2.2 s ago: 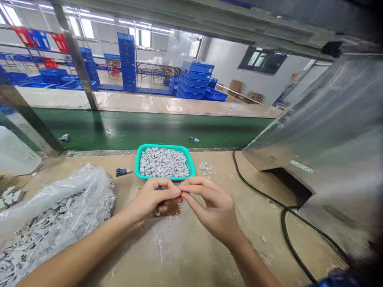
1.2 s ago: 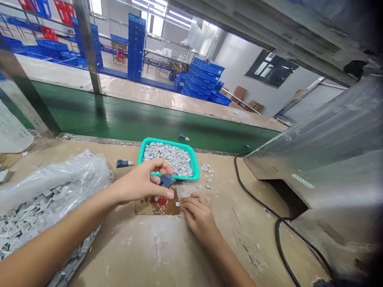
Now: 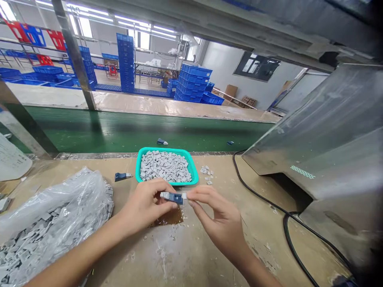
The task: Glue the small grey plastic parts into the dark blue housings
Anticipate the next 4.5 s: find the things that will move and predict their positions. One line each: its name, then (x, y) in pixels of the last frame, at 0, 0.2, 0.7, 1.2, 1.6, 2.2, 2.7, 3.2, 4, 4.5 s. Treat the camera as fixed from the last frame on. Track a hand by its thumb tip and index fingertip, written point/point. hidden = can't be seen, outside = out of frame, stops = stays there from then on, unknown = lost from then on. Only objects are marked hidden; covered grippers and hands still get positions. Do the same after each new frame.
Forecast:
dark blue housing: (172, 197) (171, 195) (146, 174) (110, 151) (97, 143) (97, 143) (97, 143) (97, 143) hidden hidden
dark blue housing: (162, 142) (162, 142) (162, 142) (162, 142) (162, 142) (177, 202) (160, 188) (161, 195) (163, 181) (168, 192)
small grey plastic part: hidden hidden hidden hidden hidden hidden (176, 194) (182, 211) (178, 204) (180, 206)
left hand: (176, 203)/(177, 201) (177, 201)/(176, 198) (147, 163)/(148, 154) unknown
right hand: (194, 201)/(188, 200) (186, 200)/(177, 199) (184, 179)/(177, 166) (183, 167)/(176, 168) (197, 168)/(190, 170) (185, 213)/(201, 215) (187, 198)/(177, 200) (189, 210)/(184, 213) (183, 202)/(178, 208) (189, 207)/(181, 212)

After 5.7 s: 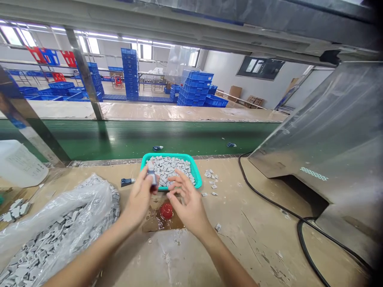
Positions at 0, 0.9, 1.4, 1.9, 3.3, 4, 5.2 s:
dark blue housing: (152, 175) (111, 145) (111, 145) (111, 145) (111, 145) hidden hidden
dark blue housing: (157, 147) (161, 165) (164, 177) (162, 186) (162, 180) (162, 185) (169, 197)
small grey plastic part: hidden hidden hidden (178, 192) (183, 222) (185, 210) (176, 193)
left hand: (153, 173)/(156, 164) (152, 147)/(151, 144) (186, 182)/(178, 180) (182, 195)/(174, 196) (164, 183)/(164, 173) (169, 190)/(171, 179) (177, 205)/(175, 201)
right hand: (173, 190)/(175, 167) (195, 170)/(189, 170) (185, 184)/(173, 168) (186, 192)/(178, 196) (191, 225)/(184, 229) (193, 212)/(187, 214) (182, 198)/(178, 197)

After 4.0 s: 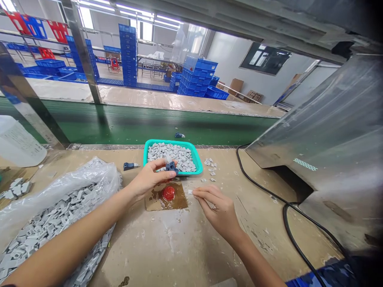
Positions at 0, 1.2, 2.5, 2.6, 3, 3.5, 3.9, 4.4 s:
dark blue housing: (171, 167) (180, 178) (124, 131) (121, 127) stops
dark blue housing: (180, 136) (180, 136) (180, 136) (178, 140) (171, 156) (174, 180) (169, 175) (174, 174)
small grey plastic part: (190, 192) (185, 175) hidden hidden hidden hidden hidden hidden
small grey plastic part: hidden hidden hidden hidden hidden (185, 185) (191, 188) (187, 202)
left hand: (177, 172)/(178, 163) (185, 186)/(183, 183) (142, 132)/(140, 128) (148, 134)/(146, 131) (175, 154)/(173, 158) (191, 187)/(182, 190) (179, 182)/(181, 174) (178, 182)/(179, 170)
right hand: (199, 194)/(193, 196) (191, 180)/(187, 178) (189, 162)/(192, 168) unknown

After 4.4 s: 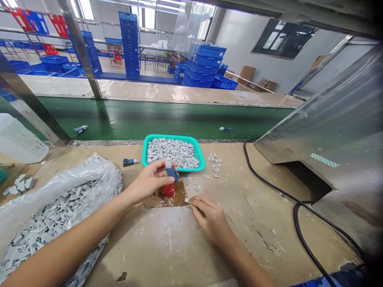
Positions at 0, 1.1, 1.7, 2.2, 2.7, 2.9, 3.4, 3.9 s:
dark blue housing: (171, 171) (177, 179) (175, 176) (135, 126) (110, 139) stops
dark blue housing: (225, 128) (225, 128) (225, 128) (225, 128) (209, 146) (202, 154) (183, 176) (173, 184)
small grey plastic part: (187, 200) (183, 179) hidden hidden hidden hidden hidden hidden
left hand: (176, 180)/(177, 167) (184, 185)/(174, 178) (179, 184)/(187, 160) (138, 133)/(139, 126) (202, 126)/(201, 124) (197, 125)/(195, 125) (198, 181)/(195, 181) (195, 192)/(187, 194)
right hand: (194, 203)/(188, 205) (189, 183)/(185, 182) (189, 203)/(180, 190) (193, 157)/(187, 157) (193, 161)/(191, 162) (194, 158)/(192, 159) (202, 184)/(197, 181) (195, 194)/(184, 187)

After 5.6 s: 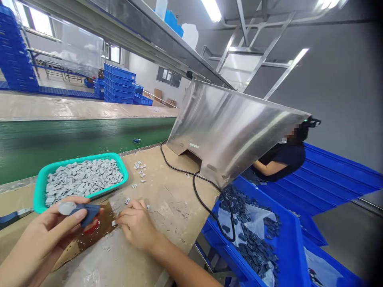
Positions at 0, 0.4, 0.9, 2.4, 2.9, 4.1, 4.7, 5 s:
dark blue housing: hidden (34, 218) (33, 216) outside hidden hidden hidden hidden
dark blue housing: (11, 218) (11, 218) (11, 218) (11, 218) (11, 218) (27, 191) (71, 200) (88, 212)
small grey plastic part: (114, 222) (110, 209) (104, 204) hidden hidden hidden hidden hidden
small grey plastic part: hidden hidden hidden hidden (84, 193) (105, 209) (99, 215) (93, 209)
right hand: (120, 221)/(115, 225) (117, 208)/(107, 214) (111, 203)/(105, 206) (110, 167)/(102, 170) (90, 194)/(83, 196) (113, 210)/(107, 218) (108, 213)/(101, 218) (103, 211)/(97, 211)

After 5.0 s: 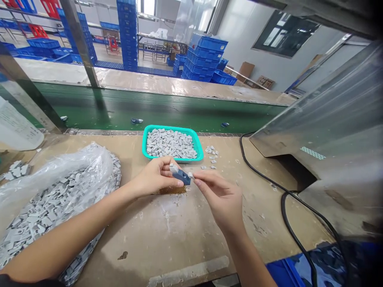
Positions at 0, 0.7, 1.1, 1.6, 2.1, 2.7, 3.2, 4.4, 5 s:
dark blue housing: (137, 121) (137, 121) (137, 121) (137, 121) (114, 85) (183, 159) (168, 170) (163, 166) (168, 168)
dark blue housing: (181, 175) (170, 159) (126, 117) (128, 115) stops
small grey plastic part: hidden hidden hidden hidden hidden (194, 157) (183, 180) (181, 193) (182, 187)
left hand: (185, 184)/(178, 173) (179, 164)/(179, 159) (127, 111)/(134, 105) (140, 116)/(138, 112) (120, 104)/(119, 106) (197, 164)/(197, 165) (191, 183)/(183, 180) (171, 171)/(171, 161) (174, 176)/(176, 165)
right hand: (198, 180)/(194, 178) (177, 184)/(173, 166) (203, 161)/(201, 146) (191, 148)/(183, 148) (190, 144)/(185, 142) (201, 155)/(204, 157) (194, 183)/(185, 186) (186, 193)/(184, 195) (188, 185)/(186, 186)

